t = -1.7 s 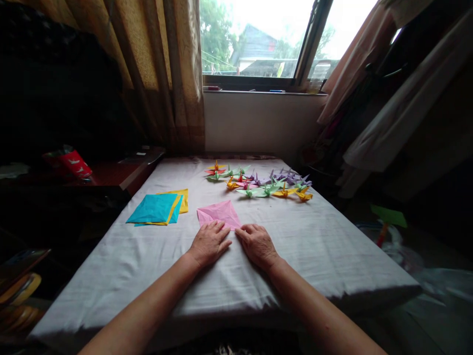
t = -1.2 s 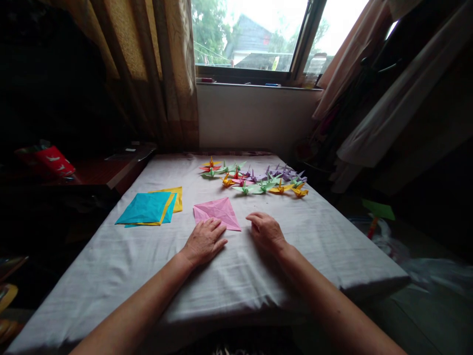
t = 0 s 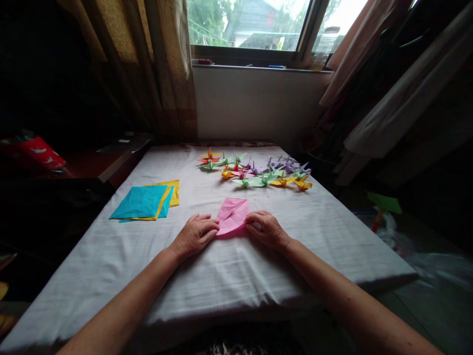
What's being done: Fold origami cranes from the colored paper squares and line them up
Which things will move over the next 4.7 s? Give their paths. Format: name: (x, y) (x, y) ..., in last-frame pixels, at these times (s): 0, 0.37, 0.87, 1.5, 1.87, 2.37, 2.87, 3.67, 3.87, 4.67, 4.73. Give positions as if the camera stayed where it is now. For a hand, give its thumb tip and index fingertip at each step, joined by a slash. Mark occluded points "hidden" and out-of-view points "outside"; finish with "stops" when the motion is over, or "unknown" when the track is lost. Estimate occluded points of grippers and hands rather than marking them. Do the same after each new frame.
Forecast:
left hand: (215, 231)/(219, 232) (217, 230)/(216, 232) (217, 229)/(221, 229) (216, 231)/(225, 229) (217, 231)/(226, 228) (214, 232)/(223, 230) (211, 234)/(220, 232) (199, 243)/(211, 239) (197, 243)/(210, 240) (219, 207)/(231, 203) (217, 208)/(227, 205)
right hand: (247, 224)/(246, 226) (241, 214)/(242, 217) (238, 211)/(241, 214) (238, 212)/(241, 216) (228, 223)/(239, 218) (247, 217)/(254, 215) (229, 226)/(224, 211) (227, 229)/(227, 212) unknown

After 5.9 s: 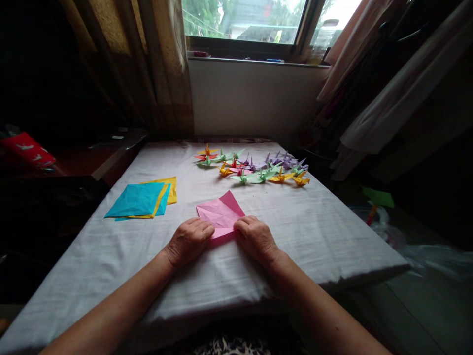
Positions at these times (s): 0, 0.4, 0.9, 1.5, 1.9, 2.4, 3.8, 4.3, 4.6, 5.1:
left hand: (208, 232)/(210, 237) (202, 235)/(204, 234) (196, 232)/(197, 235) (200, 228)/(194, 235) (199, 227)/(194, 236) (199, 227)/(194, 236) (197, 232)/(209, 230) (196, 233)/(208, 232) (194, 238)/(206, 234) (183, 243)/(197, 238)
right hand: (237, 228)/(234, 230) (239, 230)/(238, 231) (234, 232)/(233, 234) (230, 220)/(234, 224) (229, 218)/(232, 221) (228, 218)/(232, 220) (222, 233)/(214, 225) (232, 246)/(224, 225) (238, 244)/(230, 224) (239, 243)/(232, 223)

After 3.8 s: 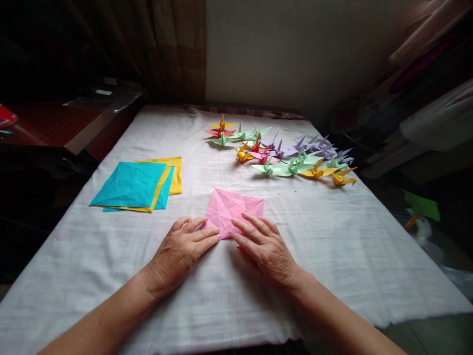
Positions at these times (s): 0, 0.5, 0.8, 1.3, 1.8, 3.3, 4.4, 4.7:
pink origami paper: (232, 213) (233, 212) (232, 213) (230, 214) (231, 216) (216, 203) (218, 214) (218, 214)
left hand: (208, 240)/(222, 238) (206, 241)/(221, 239) (203, 247)/(218, 242) (189, 252)/(206, 246) (193, 251)/(207, 246) (201, 202)/(198, 189) (208, 236)/(209, 238) (203, 234)/(205, 234)
right hand: (240, 245)/(229, 233) (249, 260)/(239, 230) (256, 256)/(247, 228) (257, 255)/(249, 227) (243, 258)/(235, 229) (247, 216)/(247, 198) (243, 236)/(241, 239) (247, 237)/(246, 241)

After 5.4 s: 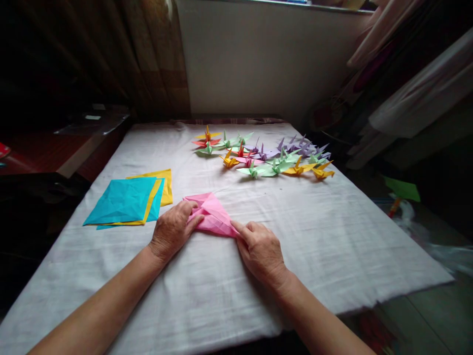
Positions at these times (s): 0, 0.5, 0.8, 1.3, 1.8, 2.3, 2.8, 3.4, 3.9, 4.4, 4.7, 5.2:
left hand: (200, 213)/(197, 208) (221, 256)/(226, 231) (221, 258)/(225, 231) (221, 258)/(226, 232) (221, 257)/(226, 231) (220, 255)/(226, 231) (220, 253)/(226, 231) (220, 253)/(225, 231) (220, 253)/(225, 230) (196, 255)/(204, 227) (186, 246)/(191, 225) (204, 236)/(208, 215)
right hand: (239, 236)/(231, 224) (238, 235)/(232, 226) (240, 237)/(232, 234) (239, 238)/(231, 234) (239, 238)/(231, 234) (235, 252)/(228, 235) (249, 249)/(243, 231) (239, 256)/(237, 232) (234, 264)/(228, 233) stops

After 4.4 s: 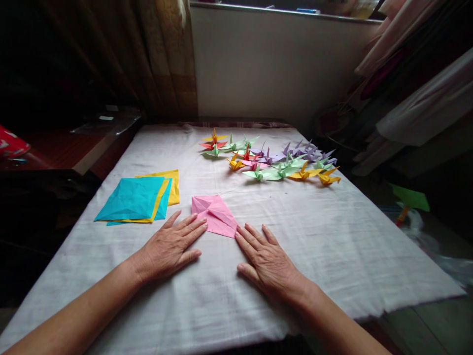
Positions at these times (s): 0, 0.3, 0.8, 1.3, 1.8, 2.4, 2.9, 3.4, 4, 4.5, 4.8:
pink origami paper: (214, 215) (213, 216) (215, 215) (216, 215) (212, 224) (215, 223) (221, 222) (223, 220) (221, 222) (218, 218) (216, 217)
left hand: (200, 254)/(209, 227) (191, 245)/(197, 225) (209, 236)/(213, 215) (200, 225)/(205, 217) (204, 245)/(213, 243) (215, 251)/(213, 253) (217, 233)/(218, 209) (222, 228)/(216, 210) (207, 239)/(214, 245) (205, 258)/(209, 248) (206, 252)/(204, 245)
right hand: (239, 266)/(232, 234) (237, 265)/(232, 234) (236, 264)/(232, 234) (237, 228)/(235, 219) (232, 215)/(230, 213) (232, 205)/(232, 202) (246, 215)/(234, 211) (242, 242)/(241, 246) (248, 231)/(239, 223) (238, 237)/(239, 241) (245, 234)/(238, 235)

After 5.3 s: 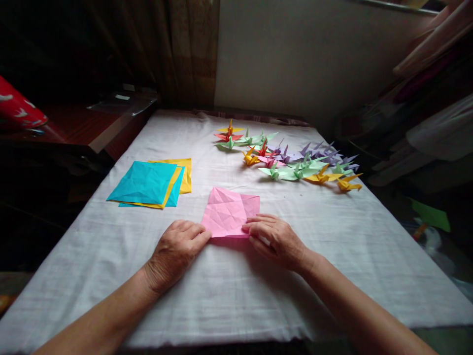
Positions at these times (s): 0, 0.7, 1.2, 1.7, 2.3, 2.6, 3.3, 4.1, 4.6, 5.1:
pink origami paper: (230, 213) (231, 215) (231, 215) (230, 214) (229, 214) (234, 215) (230, 216) (219, 208) (225, 217) (225, 218)
left hand: (203, 236)/(209, 236) (206, 230)/(204, 231) (206, 230)/(203, 231) (207, 233)/(215, 233) (209, 234)/(217, 234) (205, 233)/(215, 233) (188, 215)/(200, 214) (196, 193)/(200, 183) (191, 234)/(204, 214) (206, 242)/(215, 240)
right hand: (252, 236)/(245, 235) (247, 225)/(248, 229) (245, 223)/(247, 229) (245, 222)/(247, 221) (227, 229)/(242, 221) (250, 232)/(260, 225) (252, 231)/(261, 224) (234, 248)/(230, 230) (236, 250)/(246, 225) (250, 239)/(245, 238)

